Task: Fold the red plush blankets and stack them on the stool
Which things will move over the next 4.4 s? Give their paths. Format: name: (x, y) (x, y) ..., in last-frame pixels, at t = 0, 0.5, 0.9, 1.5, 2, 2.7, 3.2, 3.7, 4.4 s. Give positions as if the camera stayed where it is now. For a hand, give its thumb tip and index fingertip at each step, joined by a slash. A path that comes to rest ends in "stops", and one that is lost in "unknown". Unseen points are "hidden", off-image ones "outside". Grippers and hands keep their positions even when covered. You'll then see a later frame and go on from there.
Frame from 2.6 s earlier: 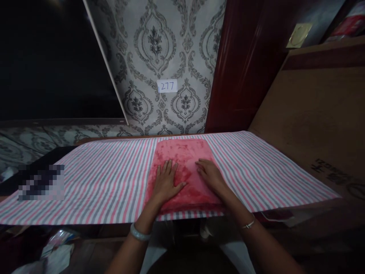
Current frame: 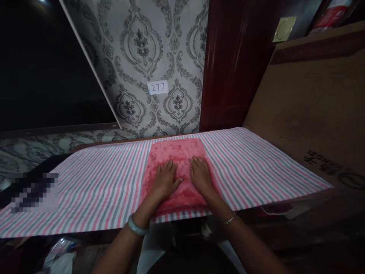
left hand: (180, 178)/(177, 165) (180, 169)/(184, 166) (185, 171)/(187, 171) (181, 169)/(182, 170) (180, 164)/(180, 169) (177, 167)/(179, 159) (185, 173)/(178, 159) stops
right hand: (193, 168)/(189, 160) (193, 168)/(189, 160) (193, 168)/(189, 160) (193, 168)/(189, 160) (192, 168)/(189, 160) (190, 167)/(189, 160) (191, 170)/(184, 167) (188, 170)/(186, 173) (190, 171)/(186, 169)

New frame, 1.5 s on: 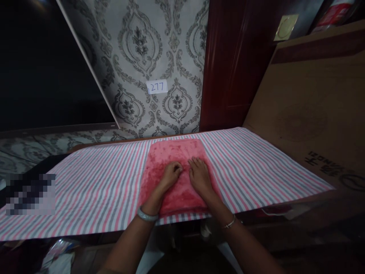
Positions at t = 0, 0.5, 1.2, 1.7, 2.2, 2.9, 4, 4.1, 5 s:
left hand: (180, 170)/(181, 172) (179, 165)/(179, 170) (176, 168)/(178, 160) (184, 174)/(177, 160) stops
right hand: (192, 169)/(188, 161) (192, 169)/(188, 161) (189, 168)/(188, 161) (190, 171)/(183, 169) (187, 171)/(185, 175) (189, 172)/(185, 170) (192, 170)/(190, 170) (193, 168)/(191, 168) (194, 166)/(193, 168)

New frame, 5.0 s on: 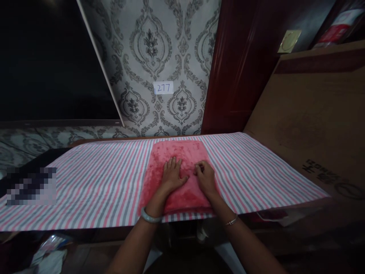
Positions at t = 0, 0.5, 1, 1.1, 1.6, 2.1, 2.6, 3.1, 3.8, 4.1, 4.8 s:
red plush blanket: (180, 174) (180, 174) (180, 174) (180, 174) (180, 174) (180, 174) (183, 173) (181, 174) (185, 163) (179, 173) (179, 169)
left hand: (187, 176)/(180, 160) (179, 167)/(180, 160) (194, 182)/(192, 167) (192, 182)/(189, 166) (155, 179)/(150, 168) (150, 182)/(145, 175) (148, 196)/(146, 176) (153, 197)/(152, 181) (143, 110)/(144, 114) (151, 145)/(154, 149) (154, 170)/(141, 157)
right hand: (197, 166)/(196, 168) (203, 163)/(201, 163) (196, 179)/(195, 168) (196, 179)/(196, 167) (197, 178)/(196, 167) (216, 181)/(217, 172) (218, 191)/(214, 172) (214, 191)/(211, 179) (211, 105)/(212, 113) (197, 141)/(197, 146) (205, 165)/(209, 152)

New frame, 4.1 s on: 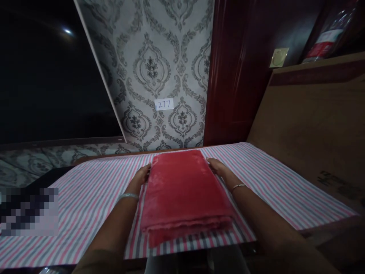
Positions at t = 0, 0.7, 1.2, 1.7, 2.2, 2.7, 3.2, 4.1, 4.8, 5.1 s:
red plush blanket: (184, 190) (184, 187) (180, 201) (183, 200) stops
left hand: (154, 160)/(157, 164) (157, 189)/(144, 174) (152, 208)/(149, 193) (153, 227)/(143, 214) (148, 217)/(152, 216) (148, 216)/(152, 213) (155, 216)/(157, 209) (152, 221)/(154, 207) (158, 230)/(154, 215) (157, 234)/(155, 217)
right hand: (201, 154)/(201, 160) (211, 181)/(214, 166) (203, 195)/(200, 177) (192, 207)/(187, 198) (167, 218)/(159, 216) (158, 212)/(152, 216) (161, 208)/(157, 212) (181, 210)/(177, 212) (169, 230)/(162, 228) (168, 229)/(165, 233)

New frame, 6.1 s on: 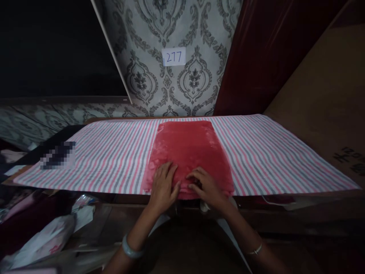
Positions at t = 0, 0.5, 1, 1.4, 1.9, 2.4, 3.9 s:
left hand: (179, 179)/(179, 165) (178, 180)/(179, 165) (181, 173)/(178, 156) (185, 179)/(182, 161) (185, 179)/(180, 165) (184, 180)/(181, 168) (171, 169)/(170, 157)
right hand: (191, 183)/(185, 179) (191, 179)/(189, 183) (194, 169)/(190, 168) (189, 169)/(187, 170) (209, 199)/(207, 206) (184, 160)/(181, 161) (169, 146)/(168, 148)

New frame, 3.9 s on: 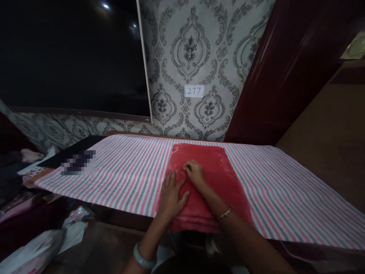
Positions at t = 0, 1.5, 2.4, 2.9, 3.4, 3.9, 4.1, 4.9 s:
left hand: (186, 191)/(186, 178) (207, 207)/(202, 181) (208, 208)/(201, 180) (206, 208)/(201, 180) (207, 208)/(201, 180) (206, 209)/(201, 180) (206, 209)/(201, 180) (204, 206)/(201, 179)
right hand: (185, 167)/(184, 169) (216, 204)/(212, 198) (224, 204)/(219, 199) (219, 202)/(216, 201) (234, 214)/(233, 223) (217, 192)/(215, 187) (214, 190)/(211, 184) (231, 209)/(227, 215)

